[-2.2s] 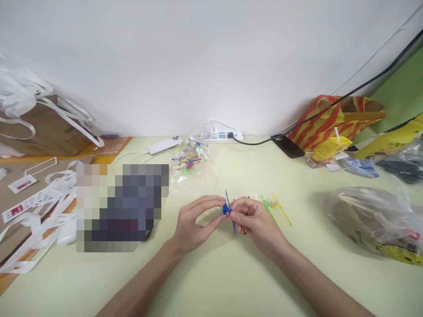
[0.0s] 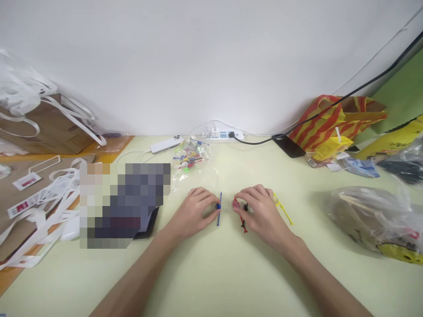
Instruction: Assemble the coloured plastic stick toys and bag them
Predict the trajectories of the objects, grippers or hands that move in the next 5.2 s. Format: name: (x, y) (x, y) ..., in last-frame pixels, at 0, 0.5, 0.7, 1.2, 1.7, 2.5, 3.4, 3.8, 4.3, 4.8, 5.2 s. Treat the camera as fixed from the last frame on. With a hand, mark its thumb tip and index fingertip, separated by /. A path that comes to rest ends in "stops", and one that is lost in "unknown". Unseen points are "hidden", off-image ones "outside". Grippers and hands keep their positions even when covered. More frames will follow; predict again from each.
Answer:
red plastic stick: (243, 224) (243, 224) (243, 224) (243, 224) (243, 224) (235, 209) stops
red suction base: (235, 204) (233, 207) (231, 209) (223, 201) (223, 202) (224, 203) (223, 200) (225, 204) (226, 206) (226, 207) (228, 209)
left hand: (219, 211)/(222, 207) (225, 215)/(226, 201) (232, 219)/(229, 204) (220, 207)/(224, 200) (221, 207)/(226, 201) (222, 208)/(228, 202) (221, 205)/(225, 197) (226, 210)/(226, 202) (227, 212)/(227, 205) (226, 215)/(226, 205) (228, 216)/(228, 206)
right hand: (236, 207)/(235, 204) (232, 209)/(231, 209) (231, 214)/(229, 212) (240, 209)/(240, 213) (243, 211)/(240, 220) (242, 207)/(235, 211) (238, 205)/(231, 210) (245, 202)/(242, 202) (238, 220)/(232, 225) (239, 219)/(239, 229) (240, 216)/(239, 225)

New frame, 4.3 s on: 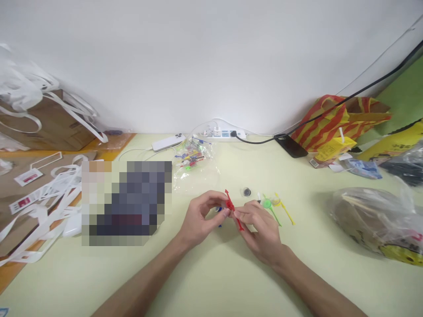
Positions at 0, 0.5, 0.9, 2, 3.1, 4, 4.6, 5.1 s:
red plastic stick: (234, 210) (235, 211) (236, 209) (232, 202) (232, 208) (234, 211) stops
black suction base: (247, 192) (247, 192) (247, 192) (247, 192) (248, 193) (237, 209) stops
left hand: (230, 211)/(229, 203) (229, 213)/(229, 204) (231, 215)/(231, 205) (230, 207)/(229, 198) (228, 209)/(233, 208) (234, 214)/(239, 208) (234, 212)/(233, 211) (232, 213)/(237, 212)
right hand: (241, 219)/(235, 224) (241, 218)/(242, 228) (242, 215)/(241, 224) (241, 214)/(234, 206) (251, 196)/(250, 190) (247, 210)/(243, 212) (261, 206)/(252, 216) (257, 206)/(246, 210)

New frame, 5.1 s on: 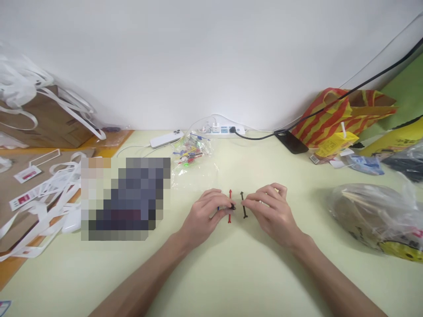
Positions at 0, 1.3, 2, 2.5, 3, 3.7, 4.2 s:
black plastic stick: (243, 205) (241, 215) (247, 207) (242, 210) (229, 195) stops
white suction base: hidden hidden (260, 203) (260, 203) (252, 202) (244, 211) (239, 209)
left hand: (229, 210)/(233, 209) (230, 211)/(233, 215) (236, 201)/(241, 204) (236, 198)/(239, 206) (254, 208)/(260, 196) (246, 215)/(247, 214) (241, 209)/(244, 209)
right hand: (254, 203)/(243, 207) (239, 217)/(234, 211) (268, 192)/(259, 187) (258, 207)/(257, 206) (252, 209)/(249, 207) (264, 201)/(262, 204) (262, 203)/(260, 208)

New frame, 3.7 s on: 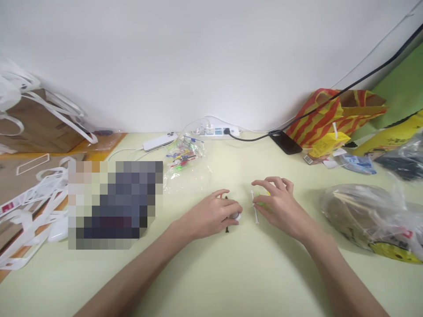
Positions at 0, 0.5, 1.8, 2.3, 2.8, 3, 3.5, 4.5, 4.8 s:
white plastic stick: (255, 208) (255, 211) (224, 219) (223, 214) (225, 225) (226, 233) (228, 238) (239, 214) (238, 212)
white suction base: (237, 216) (231, 213) (231, 217) (231, 218) (231, 217) (231, 221) (231, 226) (234, 207) (234, 208)
left hand: (238, 220)/(240, 219) (234, 214)/(236, 214) (235, 224)/(233, 216) (236, 226)/(232, 218) (236, 225)/(233, 216) (237, 229)/(233, 220) (235, 233)/(234, 224) (235, 211)/(235, 205) (232, 227)/(231, 197)
right hand: (257, 204)/(256, 208) (255, 207)/(254, 212) (241, 218)/(239, 223) (235, 222)/(236, 224) (239, 218)/(236, 221) (237, 221)/(236, 224) (235, 225)/(238, 226) (248, 202)/(248, 204) (238, 214)/(233, 203)

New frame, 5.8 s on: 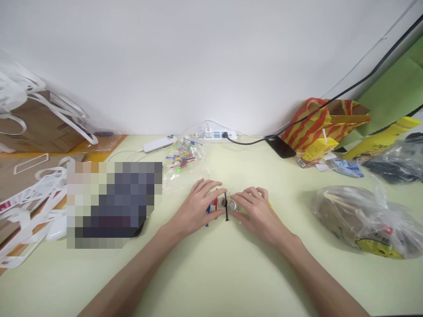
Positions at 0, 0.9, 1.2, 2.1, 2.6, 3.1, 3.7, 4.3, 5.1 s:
green plastic stick: hidden (262, 214) (262, 214) (262, 214) (262, 214) (245, 213) (243, 216) (237, 229) (239, 223)
green suction base: (253, 196) (253, 196) (254, 196) (236, 231) (234, 240) (233, 248) (233, 241) (239, 223) (238, 221)
left hand: (224, 210)/(228, 194) (211, 210)/(218, 195) (216, 209)/(220, 193) (234, 230)/(241, 228) (239, 247)/(232, 236) (241, 270)/(243, 235) (241, 255)/(239, 244) (238, 232)/(243, 222) (238, 228)/(241, 220)
right hand: (234, 209)/(230, 201) (267, 191)/(263, 191) (255, 200)/(250, 194) (250, 200)/(250, 198) (254, 195)/(253, 198) (250, 199)/(248, 199) (250, 209)/(249, 218) (242, 223)/(244, 227) (241, 216)/(241, 223)

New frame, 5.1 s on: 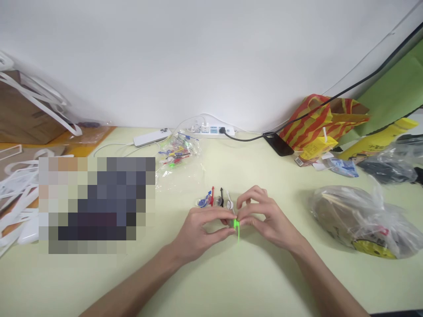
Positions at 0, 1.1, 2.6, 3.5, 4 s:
green plastic stick: (239, 229) (245, 206) (240, 206) stops
green suction base: (236, 224) (241, 200) (237, 204) stops
yellow suction base: hidden hidden (263, 197) (227, 214) (227, 214)
left hand: (235, 231)/(239, 222) (218, 211)/(225, 202) (220, 214)/(230, 208) (224, 220)/(235, 212) (227, 218)/(230, 213)
right hand: (238, 218)/(238, 225) (248, 204)/(242, 210) (262, 200)/(263, 202) (267, 203)/(271, 207) (272, 200)/(270, 207)

